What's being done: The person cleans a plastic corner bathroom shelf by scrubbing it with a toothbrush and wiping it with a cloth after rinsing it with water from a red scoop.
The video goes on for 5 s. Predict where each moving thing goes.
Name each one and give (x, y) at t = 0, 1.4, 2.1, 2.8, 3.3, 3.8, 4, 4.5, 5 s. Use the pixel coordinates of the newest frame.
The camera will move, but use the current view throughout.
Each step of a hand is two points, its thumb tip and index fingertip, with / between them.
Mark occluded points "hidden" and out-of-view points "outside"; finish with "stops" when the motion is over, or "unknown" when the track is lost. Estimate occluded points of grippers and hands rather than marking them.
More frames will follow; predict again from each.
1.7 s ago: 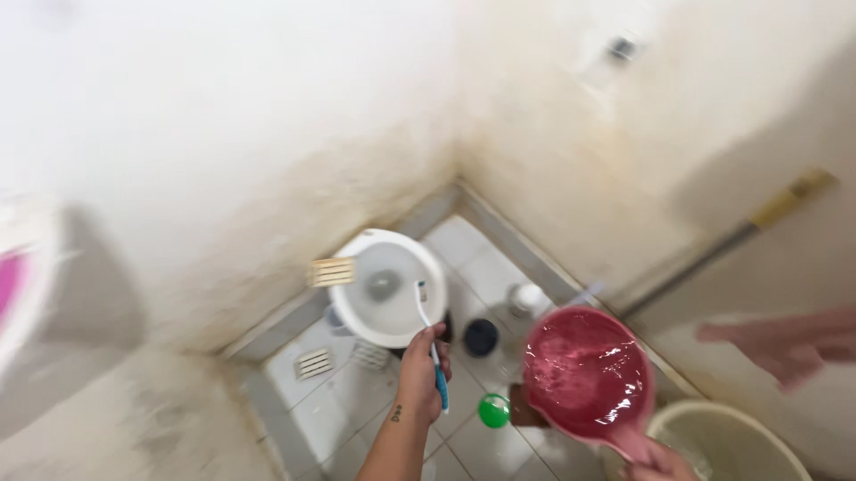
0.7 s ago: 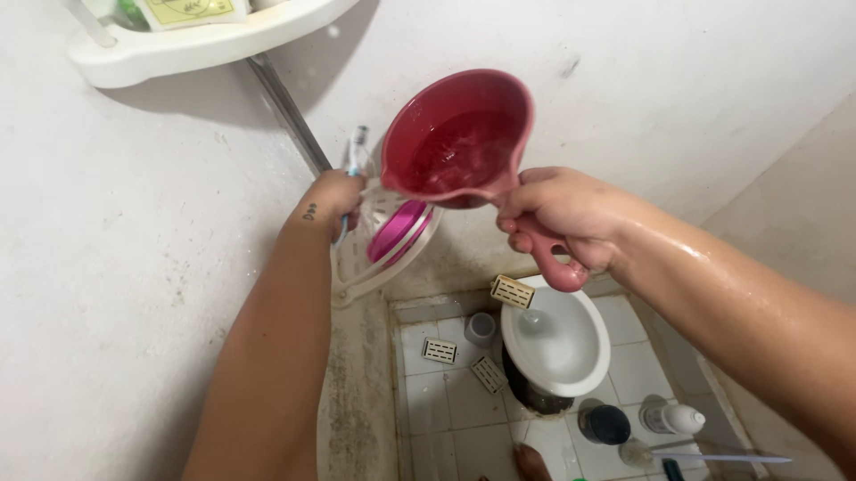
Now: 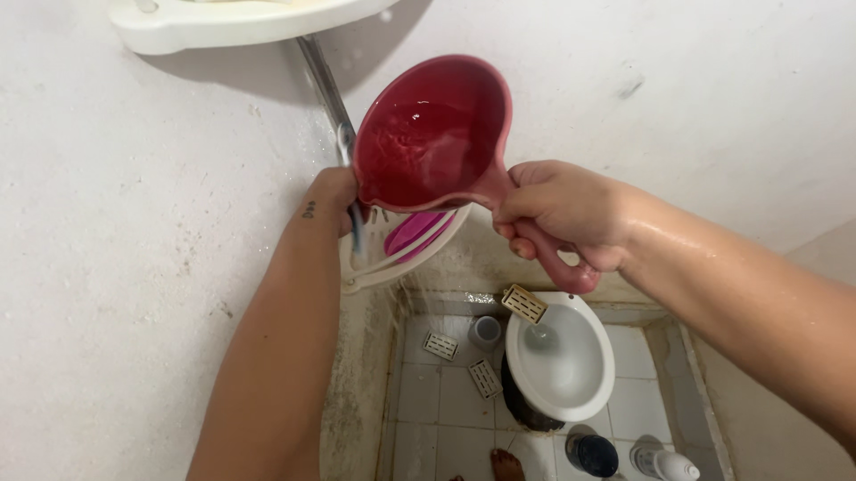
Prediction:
red plastic water scoop: (436, 139) (595, 303) (525, 351) (521, 347) (528, 349) (529, 343) (519, 343) stops
blue and white toothbrush: (353, 203) (525, 342) (488, 367) (485, 363) (477, 357) (487, 352) (479, 355) (486, 342) (481, 344)
left hand: (371, 174)/(374, 186) (548, 323)/(541, 311) (497, 368)/(499, 363) (498, 366)/(494, 366) (498, 346)/(480, 360) (494, 355)/(495, 357) (489, 356)/(485, 361) (492, 345)/(492, 345) (501, 351)/(488, 353)
right hand: (501, 215)/(504, 216) (625, 393)/(626, 376) (549, 408)/(548, 400) (539, 402)/(550, 387) (557, 364)/(569, 378) (542, 379)/(542, 377) (536, 374)/(540, 373) (545, 358)/(547, 362) (535, 350)/(548, 357)

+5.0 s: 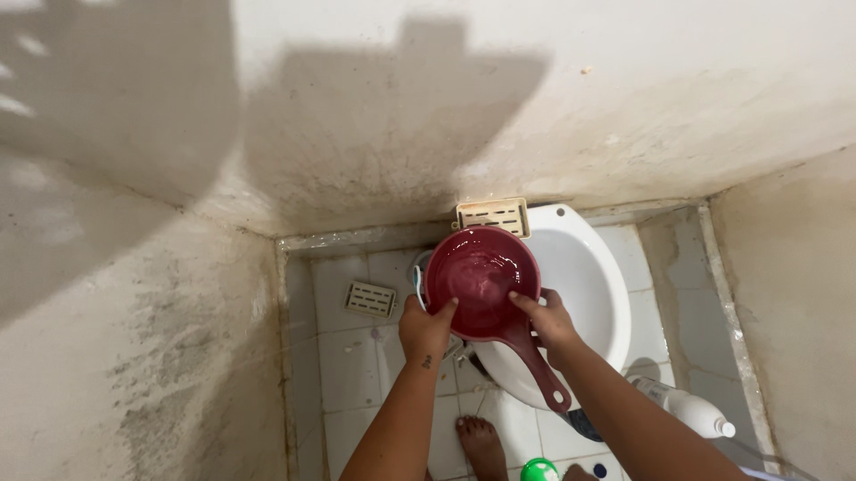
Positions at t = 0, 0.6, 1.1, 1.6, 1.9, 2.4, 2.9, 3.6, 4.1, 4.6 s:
blue and white toothbrush: (420, 294) (413, 305) (399, 299) (426, 346) (558, 265) hidden hidden hidden hidden hidden
left hand: (455, 304)/(434, 306) (446, 295)/(422, 306) (403, 299)/(415, 313) (418, 347)/(445, 342) outside unknown
right hand: (515, 296)/(533, 296) (538, 292)/(560, 300) (549, 303)/(597, 284) (464, 395)/(456, 377) (624, 374)/(588, 313) unknown

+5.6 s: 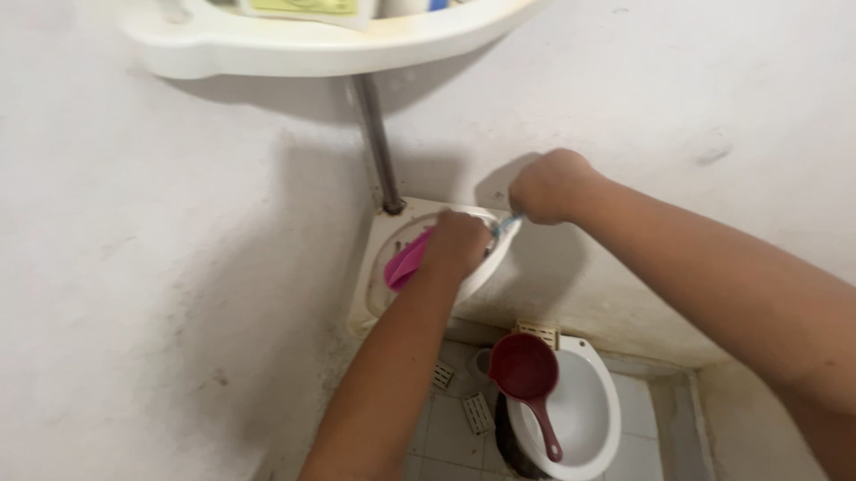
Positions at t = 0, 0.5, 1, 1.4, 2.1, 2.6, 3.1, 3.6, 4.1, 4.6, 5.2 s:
blue and white toothbrush: (508, 223) (504, 231) (495, 238) (494, 232) (490, 240) (404, 246) (353, 375) (374, 382) (387, 362) (401, 361) (394, 369)
pink scrub brush: (409, 261) (416, 256) (449, 264) (445, 268) (439, 272) (431, 279) (432, 241) (401, 244) (549, 224) (502, 273) (490, 279)
left hand: (477, 241)/(475, 249) (467, 237)/(473, 238) (419, 250)/(424, 244) (413, 270)/(422, 261) (431, 279)/(417, 273) (397, 220)/(414, 235) (353, 335)/(365, 338) (360, 346)/(359, 332) (369, 325)/(369, 330) (385, 325)/(386, 330) (384, 331)/(386, 330)
right hand: (534, 203)/(526, 213) (527, 210)/(531, 213) (522, 212)/(529, 215) (520, 212)/(530, 214) (507, 229)/(514, 226) (438, 258)/(433, 251) (438, 262)/(433, 245) (401, 259)/(396, 245) (529, 241)/(554, 232) (500, 286)/(519, 274) (484, 299)/(499, 279)

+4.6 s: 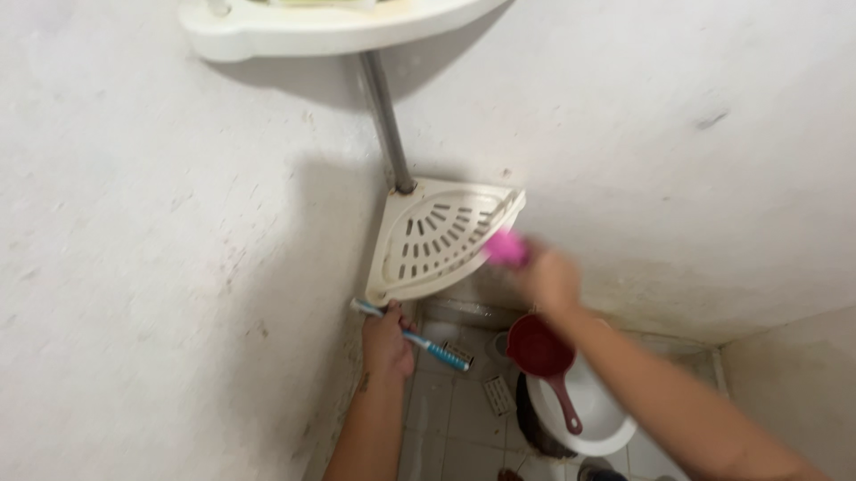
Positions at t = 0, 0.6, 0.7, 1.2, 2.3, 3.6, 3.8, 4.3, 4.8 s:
blue and white toothbrush: (412, 337) (406, 347) (404, 357) (387, 348) (402, 365) (389, 330) (389, 326) (377, 312) (374, 319)
pink scrub brush: (507, 249) (495, 254) (485, 275) (352, 289) (424, 380) (370, 372) stops
left hand: (396, 303)/(397, 308) (395, 310)/(397, 310) (393, 317)/(395, 310) (373, 309)/(374, 299) (379, 330)/(378, 321) (329, 338)/(352, 331) stops
right hand: (505, 261)/(524, 250) (489, 272)/(503, 253) (484, 295)/(496, 268) (367, 320)/(355, 298) (422, 395)/(433, 397) (407, 355)/(402, 373) (407, 352)/(402, 372) (396, 343)/(392, 363) (394, 345)/(390, 366)

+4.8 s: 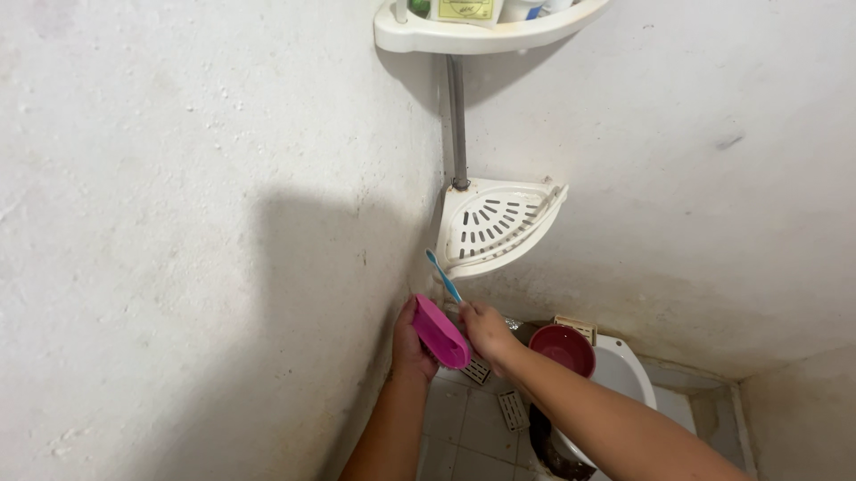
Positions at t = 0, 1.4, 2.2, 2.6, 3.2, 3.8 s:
blue and white toothbrush: (449, 285) (477, 249) (533, 259) (518, 280) (491, 270) (558, 246)
pink scrub brush: (440, 333) (451, 329) (457, 323) stops
left hand: (410, 298)/(425, 300) (422, 291)/(441, 293) (428, 288)/(442, 289) stops
right hand: (466, 307)/(460, 326) (493, 266)/(490, 263) (568, 265)/(555, 258) (545, 289)/(541, 281) (512, 273)/(502, 268) (595, 247)/(574, 244)

